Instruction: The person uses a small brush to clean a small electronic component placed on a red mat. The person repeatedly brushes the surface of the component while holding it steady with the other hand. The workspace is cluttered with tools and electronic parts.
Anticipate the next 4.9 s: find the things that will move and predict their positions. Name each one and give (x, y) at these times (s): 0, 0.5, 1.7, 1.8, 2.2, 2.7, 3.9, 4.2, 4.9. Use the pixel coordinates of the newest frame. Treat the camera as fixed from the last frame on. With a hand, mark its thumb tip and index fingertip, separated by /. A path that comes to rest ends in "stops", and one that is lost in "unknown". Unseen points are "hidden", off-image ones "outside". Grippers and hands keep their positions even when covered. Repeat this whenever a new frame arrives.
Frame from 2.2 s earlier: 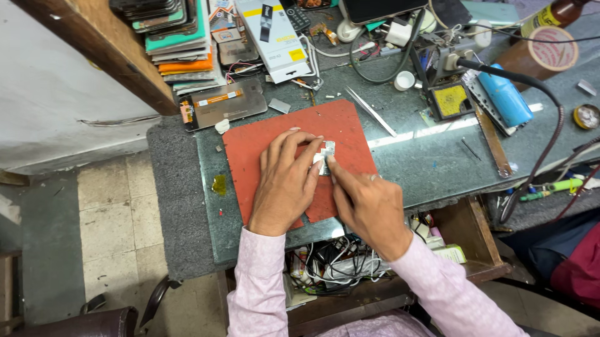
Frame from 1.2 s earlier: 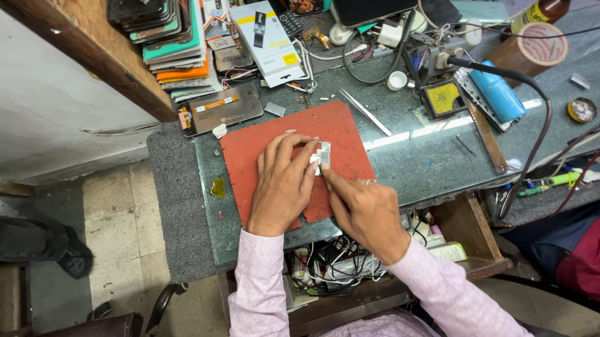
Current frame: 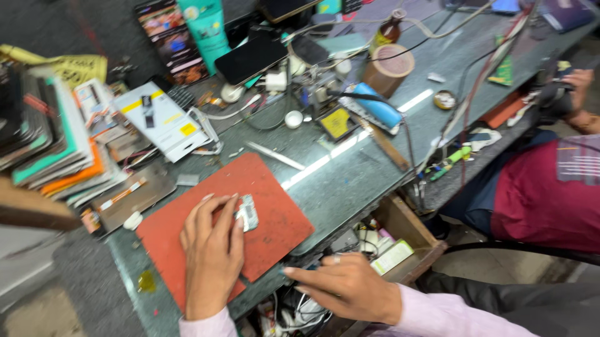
small green brush with blue bristles: (306, 271) (265, 227) (250, 228) (249, 221) (250, 232) (247, 231) (258, 221) (262, 224) (262, 224)
small phone circuit board: (247, 213) (244, 213) (235, 216) (237, 217) (234, 216) (234, 219) stops
left hand: (240, 223)/(235, 196) (238, 223)/(232, 197) (230, 226)/(224, 201) (232, 227)/(226, 201) (230, 226)/(223, 201) (231, 228)/(223, 203) (229, 226)/(213, 196) stops
right hand: (303, 286)/(288, 264) (265, 234)/(258, 214) (256, 234)/(240, 214) (254, 229)/(240, 210) (254, 235)/(239, 216) (251, 234)/(235, 216) (245, 219)/(227, 202) stops

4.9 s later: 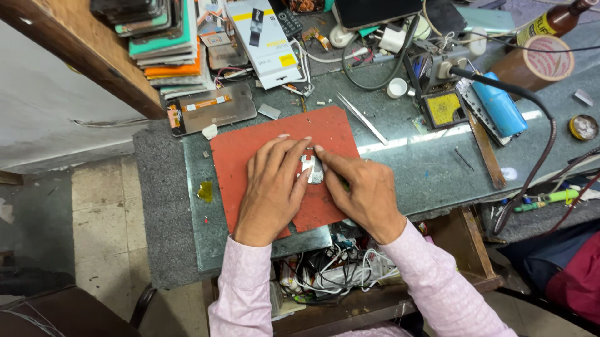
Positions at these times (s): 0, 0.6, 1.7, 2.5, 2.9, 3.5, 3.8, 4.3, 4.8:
small green brush with blue bristles: (342, 182) (340, 189) (344, 174) (348, 177) (350, 184) (350, 178) stops
right hand: (327, 171)/(319, 151) (326, 174)/(316, 153) (331, 168)/(318, 149) (335, 176)/(320, 159) (335, 179)/(320, 164) (335, 181)/(321, 167) (336, 180)/(323, 165) (336, 177)/(324, 163) (337, 174)/(326, 161)

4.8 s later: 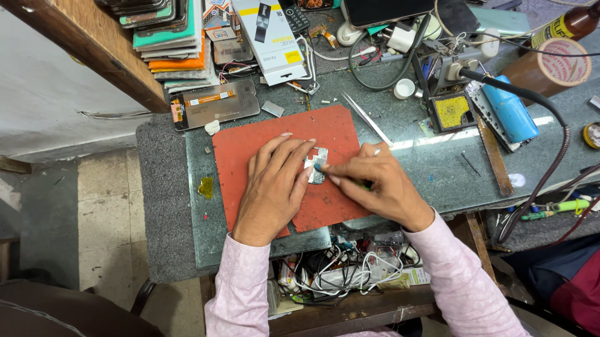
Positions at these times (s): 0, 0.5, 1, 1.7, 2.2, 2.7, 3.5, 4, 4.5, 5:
left hand: (310, 170)/(311, 141) (313, 179)/(310, 140) (312, 187)/(309, 139) (311, 185)/(309, 140) (312, 185)/(310, 141) (312, 185)/(310, 141) (311, 185)/(308, 142) (306, 190)/(310, 144) stops

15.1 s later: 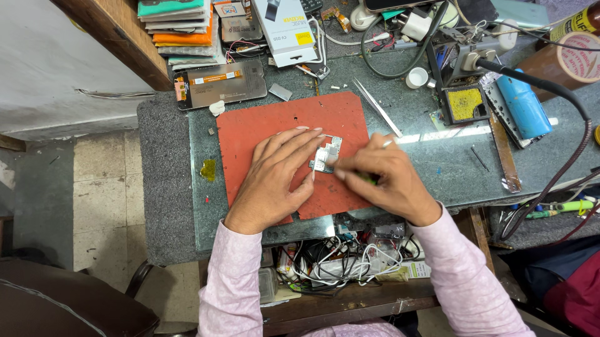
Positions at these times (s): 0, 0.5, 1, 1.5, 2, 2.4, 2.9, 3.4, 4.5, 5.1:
small green brush with blue bristles: (364, 176) (361, 171) (370, 166) (370, 174) (374, 169) (374, 169) (372, 173) (373, 170) (362, 170) (366, 175)

